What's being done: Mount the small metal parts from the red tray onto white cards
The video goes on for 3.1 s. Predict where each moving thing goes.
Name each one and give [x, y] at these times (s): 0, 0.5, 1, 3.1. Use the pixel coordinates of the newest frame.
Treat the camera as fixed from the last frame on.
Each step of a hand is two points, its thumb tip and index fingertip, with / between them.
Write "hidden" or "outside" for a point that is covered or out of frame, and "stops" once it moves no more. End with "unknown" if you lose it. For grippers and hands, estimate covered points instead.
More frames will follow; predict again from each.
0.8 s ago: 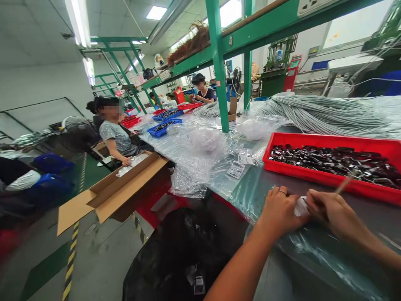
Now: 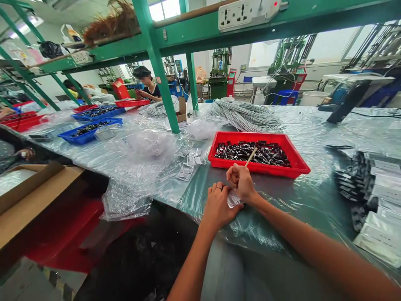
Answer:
white card: [234, 200] [235, 202] [241, 198] [196, 161]
thin wooden stick: [246, 166] [244, 175] [260, 162] [261, 174]
left hand: [242, 206]/[233, 193] [245, 204]/[232, 193] [242, 209]/[231, 194] [243, 134]/[240, 132]
right hand: [233, 164]/[229, 180] [229, 183]/[233, 197] [240, 167]/[233, 171] [239, 138]/[243, 141]

